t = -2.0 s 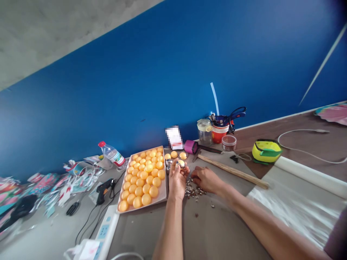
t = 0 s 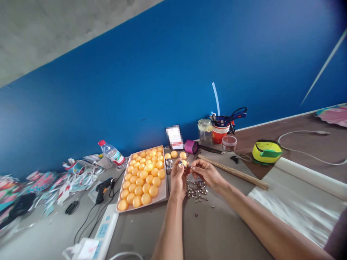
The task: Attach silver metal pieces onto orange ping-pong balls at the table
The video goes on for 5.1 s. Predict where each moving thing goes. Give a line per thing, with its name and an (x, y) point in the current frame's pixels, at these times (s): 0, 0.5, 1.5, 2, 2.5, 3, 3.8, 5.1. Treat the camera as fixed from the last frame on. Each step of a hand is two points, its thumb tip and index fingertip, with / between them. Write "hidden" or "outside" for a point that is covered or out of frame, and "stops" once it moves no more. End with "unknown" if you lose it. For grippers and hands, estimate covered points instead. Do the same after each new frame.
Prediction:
right hand: (192, 167)/(194, 168) (190, 169)/(192, 170) (196, 171)/(194, 170) (196, 176)/(194, 174) (195, 176)/(194, 177) (194, 165)/(193, 166) (190, 167)/(192, 169) (193, 168)/(193, 169)

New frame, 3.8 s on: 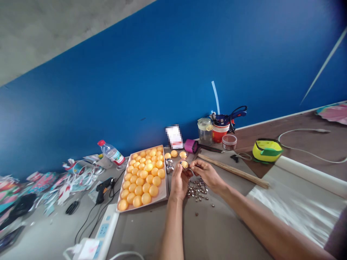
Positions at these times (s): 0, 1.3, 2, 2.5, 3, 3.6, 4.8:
left hand: (181, 164)/(184, 160) (178, 163)/(182, 161) (174, 163)/(178, 160) (174, 163)/(178, 160) (174, 163)/(178, 161) (183, 165)/(185, 160) (174, 163)/(180, 161)
right hand: (190, 166)/(192, 168) (193, 168)/(193, 169) (190, 183)/(188, 180) (191, 179)/(189, 180) (190, 171)/(188, 173) (190, 167)/(191, 169) (190, 185)/(190, 181)

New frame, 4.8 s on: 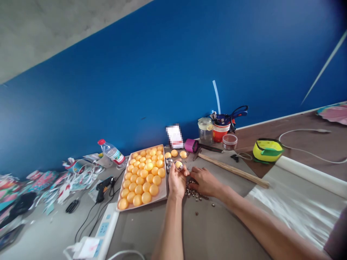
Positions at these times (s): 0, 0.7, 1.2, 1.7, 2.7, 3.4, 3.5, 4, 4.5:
orange ping-pong ball with silver studs: (179, 165) (179, 165) (184, 167) (186, 169) (179, 165) (178, 164) (178, 164) (181, 163) (184, 163)
left hand: (175, 162)/(181, 161) (175, 162)/(180, 160) (179, 162)/(188, 162) (182, 163)/(190, 164) (174, 162)/(180, 163) (175, 162)/(179, 163) (175, 162)/(179, 163) (180, 164)/(179, 160) (186, 167)/(182, 161)
right hand: (190, 185)/(190, 180) (193, 168)/(193, 169) (191, 168)/(191, 167) (190, 170)/(193, 171) (197, 187)/(192, 180) (197, 178)/(195, 180) (196, 175)/(194, 177) (191, 166)/(195, 166) (193, 165)/(195, 166)

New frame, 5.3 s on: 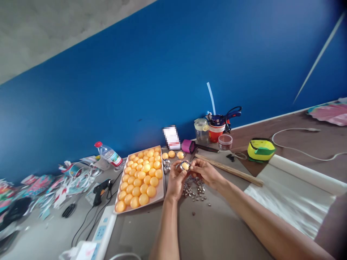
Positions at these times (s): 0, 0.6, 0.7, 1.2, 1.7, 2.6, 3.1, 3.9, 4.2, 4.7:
orange ping-pong ball with silver studs: (185, 166) (174, 164) (174, 164) (177, 165) (180, 165) (185, 166) (186, 167) (179, 165) stops
left hand: (186, 171)/(181, 163) (178, 166)/(172, 159) (179, 166)/(173, 159) (181, 167)/(175, 160) (181, 167)/(177, 160) (186, 170)/(181, 161) (188, 169)/(183, 162) (183, 167)/(177, 161) stops
right hand: (189, 168)/(194, 168) (191, 182)/(187, 178) (190, 181)/(188, 181) (187, 168)/(188, 170) (189, 167)/(189, 169) (188, 167)/(191, 168) (189, 165)/(194, 167) (188, 183)/(190, 187) (190, 175)/(188, 179) (190, 164)/(193, 169)

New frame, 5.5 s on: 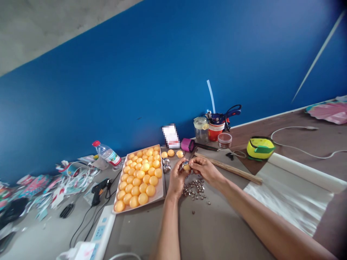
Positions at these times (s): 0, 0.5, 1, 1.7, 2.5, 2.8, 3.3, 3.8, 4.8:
orange ping-pong ball with silver studs: (186, 166) (188, 168) (179, 163) (179, 163) (184, 164) (185, 164) (187, 166) (186, 165) (177, 163)
left hand: (189, 170)/(185, 159) (192, 172)/(188, 161) (182, 165)/(177, 158) (182, 165)/(177, 158) (187, 166)/(182, 157) (188, 167)/(183, 158) (191, 168)/(186, 159) (189, 166)/(184, 160) (180, 164)/(175, 159)
right hand: (189, 164)/(191, 166) (190, 167)/(194, 165) (189, 172)/(188, 172) (191, 173)/(190, 173) (187, 166)/(189, 166) (188, 165)/(190, 166) (189, 166)/(192, 164) (189, 163)/(193, 165) (190, 183)/(189, 180)

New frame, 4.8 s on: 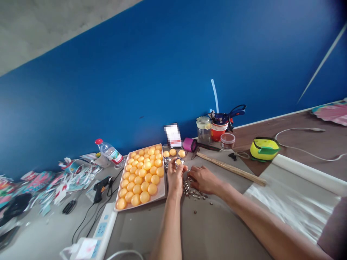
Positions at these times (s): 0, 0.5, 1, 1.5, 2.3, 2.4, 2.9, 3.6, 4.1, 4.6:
orange ping-pong ball with silver studs: (179, 162) (181, 163) (183, 164) (179, 163) (179, 163) (180, 163) (186, 162) (187, 163) stops
left hand: (182, 163)/(177, 158) (184, 164)/(178, 158) (187, 165)/(181, 159) (183, 164)/(177, 160) (184, 164)/(178, 159) (184, 164)/(179, 158) (186, 165)/(183, 158) (189, 166)/(185, 159) (189, 167)/(186, 159) (191, 167)/(188, 160)
right hand: (192, 182)/(190, 179) (197, 173)/(194, 175) (195, 170)/(195, 171) (197, 168)/(194, 168) (196, 167)/(193, 170) (195, 166)/(192, 166) stops

